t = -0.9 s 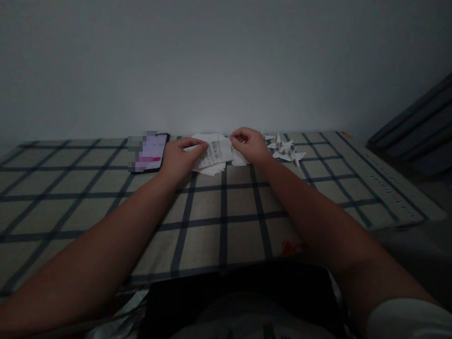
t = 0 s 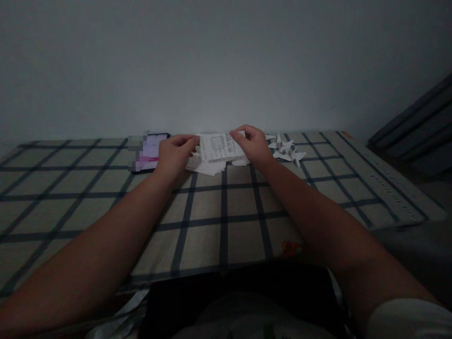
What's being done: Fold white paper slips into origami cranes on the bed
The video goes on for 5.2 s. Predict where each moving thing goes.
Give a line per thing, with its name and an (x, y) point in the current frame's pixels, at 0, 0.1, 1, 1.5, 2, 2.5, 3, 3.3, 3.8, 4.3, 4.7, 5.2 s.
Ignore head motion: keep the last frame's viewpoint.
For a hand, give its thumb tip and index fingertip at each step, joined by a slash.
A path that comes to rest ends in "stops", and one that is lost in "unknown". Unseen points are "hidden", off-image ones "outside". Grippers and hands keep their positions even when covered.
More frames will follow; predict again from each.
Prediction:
white printed paper slip: (220, 146) (222, 138) (216, 151) (215, 147) (216, 146) (218, 153) (220, 151) (219, 151) (221, 155) stops
left hand: (198, 139)/(198, 140) (194, 136)/(195, 138) (213, 145)/(211, 148) (210, 144)/(211, 145) (211, 148)/(208, 145) (212, 147)/(209, 136) (217, 152)/(214, 140) (214, 148)/(211, 150) (215, 150)/(213, 157) stops
right hand: (230, 129)/(232, 136) (233, 127)/(234, 134) (222, 137)/(228, 146) (220, 146)/(221, 149) (223, 146)/(223, 142) (228, 144)/(219, 143) (221, 144)/(224, 147) (223, 145)/(228, 147) (220, 146)/(228, 152) (220, 146)/(227, 153) stops

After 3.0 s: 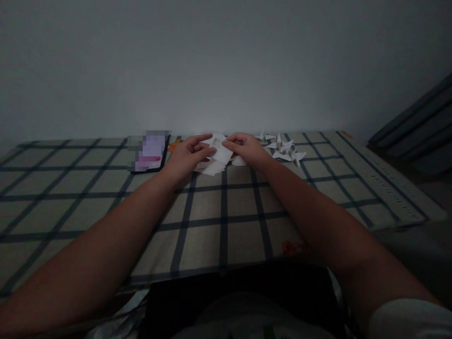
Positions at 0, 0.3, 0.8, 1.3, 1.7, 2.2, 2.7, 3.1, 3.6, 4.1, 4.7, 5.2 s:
white printed paper slip: (220, 152) (219, 151) (221, 155) (221, 155) (220, 156) (219, 157) (219, 157) (218, 158) (219, 161) (217, 164) (218, 165) (207, 153)
left hand: (217, 152)/(214, 140) (214, 148)/(211, 150) (215, 150)/(213, 157) (215, 151)/(212, 156) (215, 151)/(212, 157) (215, 152)/(212, 154) (214, 151)/(212, 155) (213, 152)/(211, 155) (214, 155)/(210, 158) (216, 153)/(213, 156) (216, 152)/(215, 154) (203, 140)/(201, 142)
right hand: (221, 144)/(224, 147) (223, 145)/(228, 147) (220, 146)/(228, 152) (220, 146)/(227, 153) (220, 146)/(226, 153) (220, 148)/(225, 154) (220, 147)/(223, 152) (221, 144)/(226, 151) (219, 152)/(226, 157) (218, 158)/(222, 161) (218, 153)/(225, 154) (226, 146)/(230, 147)

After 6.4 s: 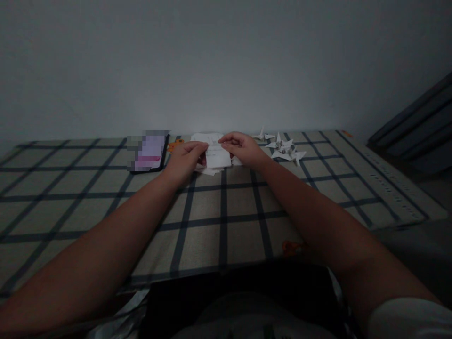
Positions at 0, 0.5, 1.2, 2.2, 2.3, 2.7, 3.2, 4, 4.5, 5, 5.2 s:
white printed paper slip: (218, 155) (222, 153) (214, 150) (219, 151) (218, 151) (210, 147) (210, 146) (218, 140) (213, 140) stops
left hand: (208, 146)/(210, 155) (212, 150)/(215, 147) (210, 143)/(206, 150) (223, 159)/(224, 159) (224, 161)/(225, 159) (204, 151)/(206, 143) (208, 144)/(206, 138) (212, 142)/(214, 141) (211, 144)/(208, 142) stops
right hand: (220, 146)/(219, 144) (224, 142)/(221, 142) (220, 139)/(224, 148) (214, 151)/(224, 158) (215, 152)/(224, 159) (218, 144)/(227, 150) (228, 140)/(233, 135) (225, 136)/(232, 143) (223, 140)/(229, 134) (220, 140)/(224, 140) (223, 138)/(228, 145)

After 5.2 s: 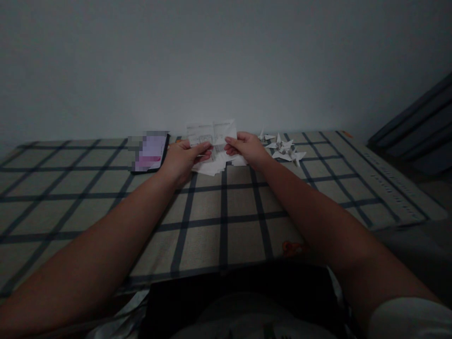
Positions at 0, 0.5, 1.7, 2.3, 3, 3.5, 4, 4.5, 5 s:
white printed paper slip: (213, 139) (213, 141) (213, 142) (214, 145) (209, 152) (210, 144) (211, 151) (212, 156) (213, 159)
left hand: (212, 144)/(208, 144) (213, 147)/(209, 147) (213, 148)/(209, 151) (214, 154)/(207, 160) (216, 163)/(215, 156) (213, 155)/(215, 147) (214, 147)/(211, 137) (216, 150)/(213, 147) (216, 149)/(212, 151)
right hand: (223, 138)/(228, 145) (222, 140)/(228, 144) (220, 143)/(228, 149) (221, 149)/(230, 153) (217, 153)/(217, 150) (219, 147)/(220, 147) (220, 150)/(219, 145) (218, 149)/(219, 151) (217, 153)/(217, 154)

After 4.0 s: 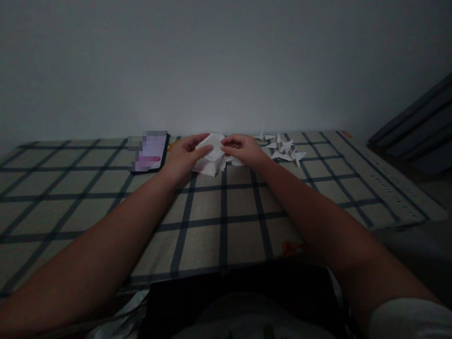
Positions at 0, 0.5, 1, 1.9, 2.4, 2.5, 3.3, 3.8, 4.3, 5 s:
white printed paper slip: (211, 152) (212, 156) (213, 159) (214, 158) (213, 157) (213, 156) (212, 155) (213, 151) (217, 140) (218, 148)
left hand: (214, 147)/(211, 137) (216, 150)/(213, 147) (216, 149)/(212, 151) (215, 150)/(211, 153) (210, 143)/(208, 153) (210, 142)/(207, 153) (205, 142)/(204, 150) (201, 136)/(207, 145) (212, 147)/(211, 142) (217, 151)/(211, 157)
right hand: (220, 150)/(219, 145) (218, 149)/(219, 151) (218, 153)/(218, 154) (220, 152)/(223, 154) (216, 152)/(229, 157) (217, 151)/(227, 156) (220, 150)/(227, 156) (220, 146)/(226, 148) (223, 147)/(224, 142) (218, 158)/(216, 151)

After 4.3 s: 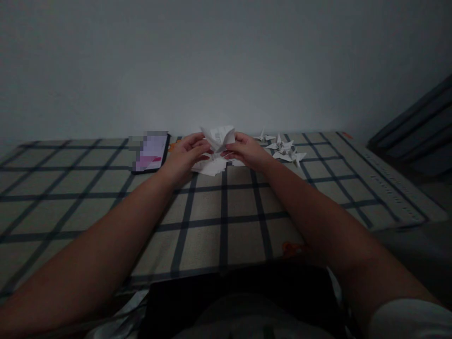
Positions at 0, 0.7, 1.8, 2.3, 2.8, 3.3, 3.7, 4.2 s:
left hand: (212, 147)/(211, 142) (217, 152)/(211, 158) (219, 155)/(218, 151) (214, 152)/(211, 139) (210, 148)/(210, 138) (210, 146)/(209, 139) (214, 147)/(212, 146) (211, 146)/(207, 133)
right hand: (223, 147)/(224, 142) (218, 159)/(217, 151) (219, 147)/(221, 145) (220, 151)/(221, 147) (221, 150)/(220, 124) (220, 149)/(221, 138) (220, 145)/(223, 145) (224, 142)/(228, 136)

